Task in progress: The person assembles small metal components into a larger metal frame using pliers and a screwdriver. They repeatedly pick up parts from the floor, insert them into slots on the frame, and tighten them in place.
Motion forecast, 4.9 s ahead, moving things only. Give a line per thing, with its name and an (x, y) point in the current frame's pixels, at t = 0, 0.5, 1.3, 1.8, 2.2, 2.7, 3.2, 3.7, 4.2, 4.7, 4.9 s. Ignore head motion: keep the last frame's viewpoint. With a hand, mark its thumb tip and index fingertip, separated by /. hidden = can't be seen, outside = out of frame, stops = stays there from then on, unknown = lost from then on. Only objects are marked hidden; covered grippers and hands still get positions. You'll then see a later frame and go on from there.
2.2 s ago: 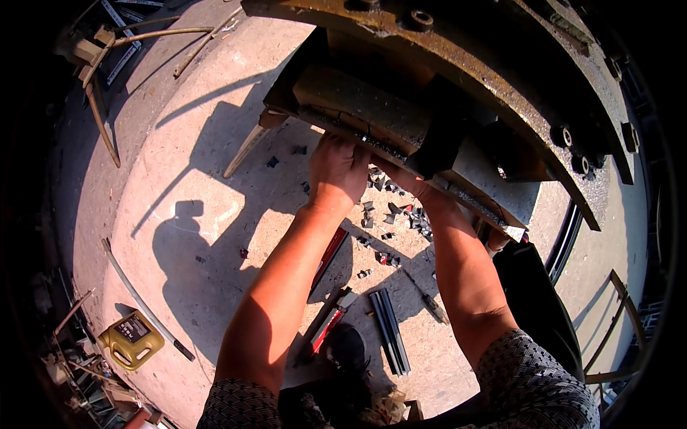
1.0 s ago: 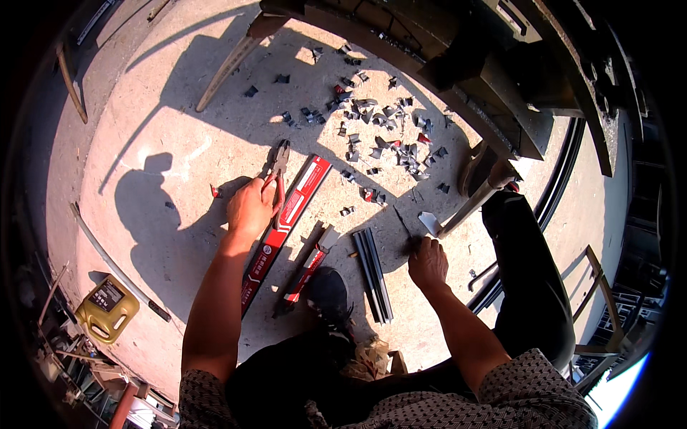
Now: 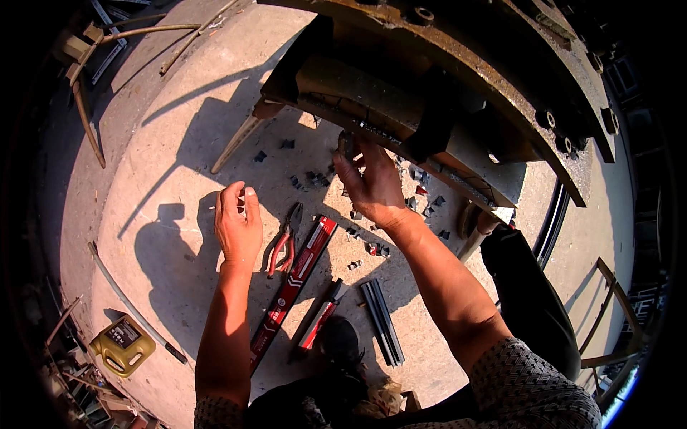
black-handled screwdriver: (346, 144) (337, 133) (335, 133) (339, 135) (336, 134) (328, 129) (323, 127) hidden hidden hidden hidden
left hand: (253, 192)/(243, 185) (268, 128)/(244, 112) (268, 127)/(251, 113) stops
right hand: (339, 161)/(350, 143) (330, 147)/(337, 139) (332, 149)/(331, 140) (333, 150)/(334, 146) (337, 152)/(338, 147) (326, 141)/(325, 131) (321, 137)/(321, 128) (331, 143)/(331, 132) (347, 137)/(345, 151) (345, 135)/(343, 137) (344, 134)/(343, 134)

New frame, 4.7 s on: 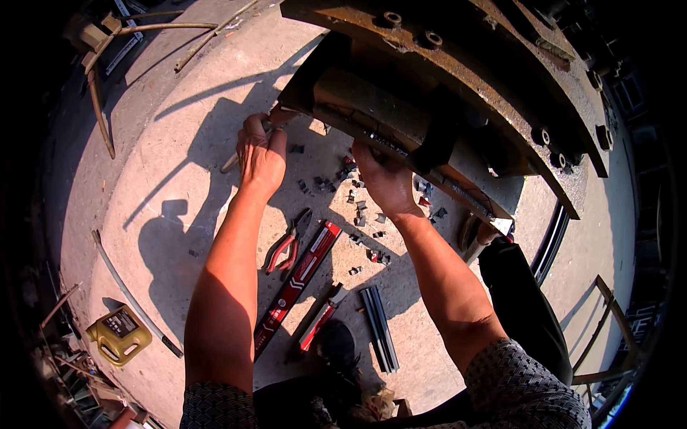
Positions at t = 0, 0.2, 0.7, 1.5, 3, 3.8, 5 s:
right hand: (356, 143)/(353, 144) (355, 142)/(353, 142) (365, 148)/(365, 150) (362, 148)/(360, 144) (346, 136)/(347, 137) (338, 123)/(340, 128) (335, 131)/(336, 120)

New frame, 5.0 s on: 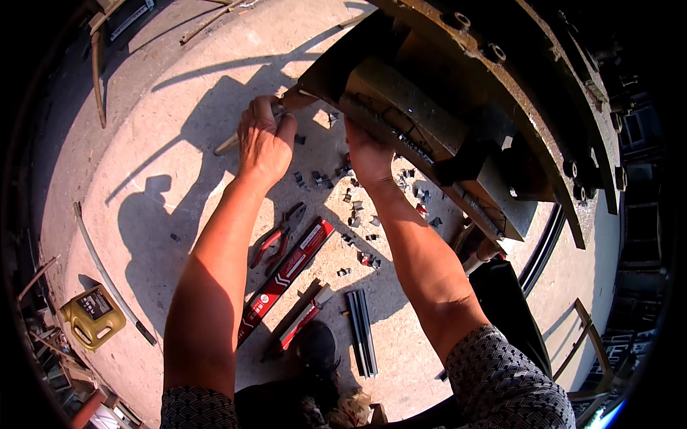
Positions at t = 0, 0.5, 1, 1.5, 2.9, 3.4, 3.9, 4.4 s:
red-handled pliers: (281, 231) (281, 231) (281, 231) (281, 231) (308, 205) (350, 170) (365, 155) (366, 141)
left hand: (287, 118)/(275, 103) (290, 115)/(275, 100) (289, 116)/(276, 102) (301, 113)/(285, 94) (281, 228)/(274, 225) (317, 192)/(311, 188) (335, 168)/(328, 164) (341, 142)/(340, 135)
right hand: (341, 126)/(343, 115) (338, 109)/(349, 97) (349, 120)/(345, 98) (360, 105)/(357, 97) (322, 252)/(329, 241) (340, 201)/(338, 201) (361, 180)/(353, 189) (365, 162)/(358, 167)

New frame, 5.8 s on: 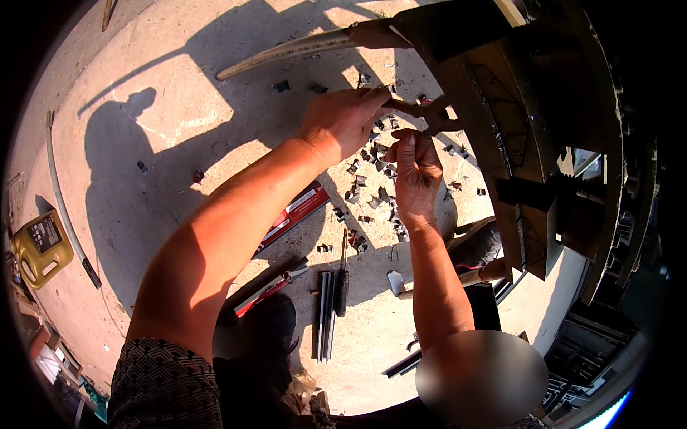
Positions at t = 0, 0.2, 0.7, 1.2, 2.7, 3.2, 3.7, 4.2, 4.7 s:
red-handled pliers: (421, 114) (425, 118) (432, 118) (438, 122) hidden hidden hidden hidden hidden
left hand: (379, 112)/(381, 100) (382, 110)/(379, 99) (379, 115)/(387, 103) (386, 125)/(393, 114) (411, 106)/(409, 97) (411, 106)/(409, 95) (413, 108)/(412, 100) (416, 119)/(413, 110) (408, 116)/(409, 113)
right hand: (405, 138)/(394, 141) (407, 138)/(391, 143) (410, 137)/(395, 138) (413, 134)/(403, 136) (440, 148)/(443, 119) (437, 152)/(440, 122) (432, 151)/(438, 126) (423, 139)/(428, 113) (419, 138)/(427, 115)

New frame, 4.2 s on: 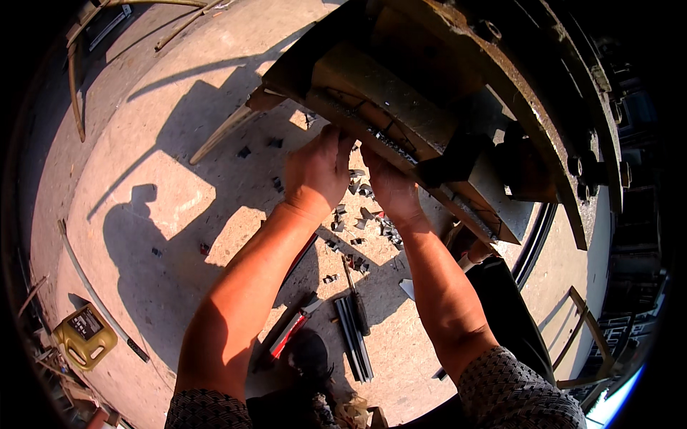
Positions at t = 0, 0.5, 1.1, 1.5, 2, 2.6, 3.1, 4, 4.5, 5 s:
left hand: (348, 139)/(343, 133) (341, 141)/(342, 137) (343, 141)/(322, 121) (345, 143)/(332, 129) (341, 152)/(334, 139) (231, 105)/(222, 94) (236, 85)/(257, 94) (235, 88)/(258, 100) (233, 90)/(255, 101) (233, 91)/(254, 104)
right hand: (370, 152)/(363, 127) (369, 151)/(366, 128) (346, 151)/(349, 122) (349, 147)/(353, 122) (343, 148)/(348, 125) (350, 142)/(340, 125) (347, 150)/(340, 148) (409, 140)/(379, 132) (406, 139)/(377, 129) (400, 140)/(371, 129)

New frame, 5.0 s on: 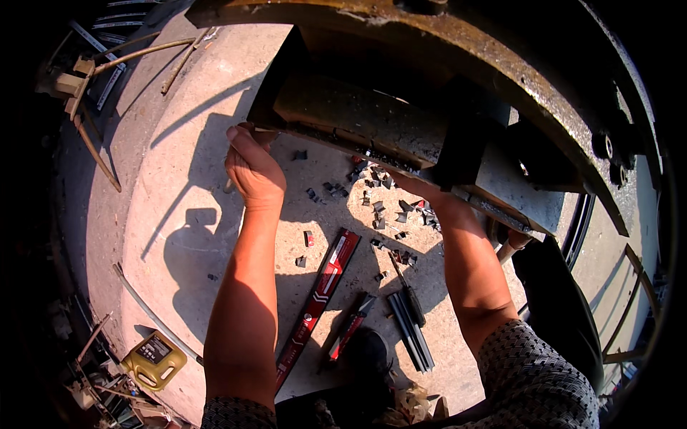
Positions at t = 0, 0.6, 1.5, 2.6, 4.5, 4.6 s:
red-handled pliers: hidden hidden hidden hidden (378, 168) (383, 182)
right hand: (422, 124)/(389, 120) (396, 146)/(375, 134) (448, 141)/(433, 117) (424, 131)/(393, 117) (382, 191)/(384, 182) (388, 205)/(390, 199)

